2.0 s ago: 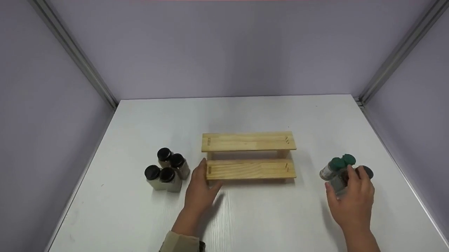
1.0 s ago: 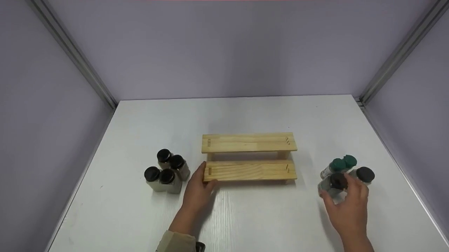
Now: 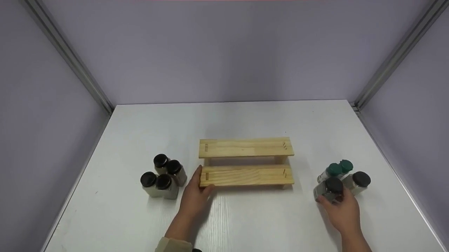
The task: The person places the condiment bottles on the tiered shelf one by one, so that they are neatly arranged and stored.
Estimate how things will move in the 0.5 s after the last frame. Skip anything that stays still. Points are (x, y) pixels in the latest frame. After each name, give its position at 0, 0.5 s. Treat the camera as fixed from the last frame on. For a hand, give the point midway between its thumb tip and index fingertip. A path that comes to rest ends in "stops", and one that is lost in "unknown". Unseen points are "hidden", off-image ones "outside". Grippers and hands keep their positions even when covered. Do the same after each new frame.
black-capped jar of dark green herbs: (328, 190) (319, 187)
right hand: (327, 191) (317, 188)

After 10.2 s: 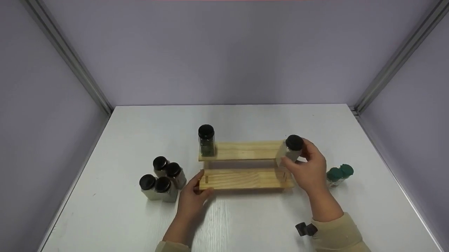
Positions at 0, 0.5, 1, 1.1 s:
black-capped jar of pale seasoning: (290, 150) (272, 144) (258, 142) (255, 142)
right hand: (287, 148) (269, 142) (254, 141) (251, 140)

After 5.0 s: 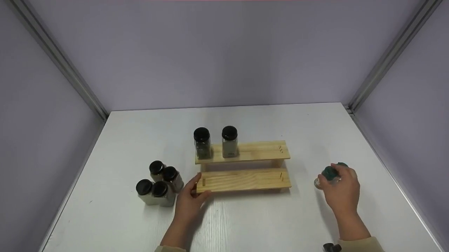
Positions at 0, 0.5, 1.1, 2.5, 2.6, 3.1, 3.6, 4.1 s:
small green-capped spice bottle: (326, 176) (318, 182) (318, 182) (306, 172) (304, 169) (292, 155) (274, 148) (262, 143)
right hand: (326, 171) (320, 176) (317, 180) (304, 170) (302, 167) (290, 153) (274, 147) (262, 141)

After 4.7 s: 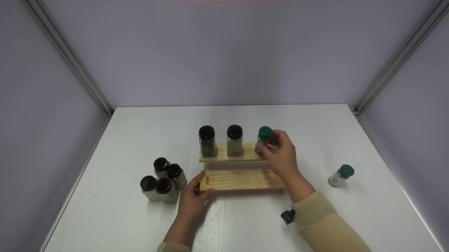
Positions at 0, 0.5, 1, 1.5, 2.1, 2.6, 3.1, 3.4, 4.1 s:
small green-capped spice bottle: (341, 176) (341, 176) (341, 176) (341, 176) (342, 175) (342, 175) (337, 173) (337, 173) (323, 166)
right hand: (262, 139) (269, 147) (306, 155) (353, 160) (342, 173) (344, 175) (341, 173) (339, 172) (323, 165)

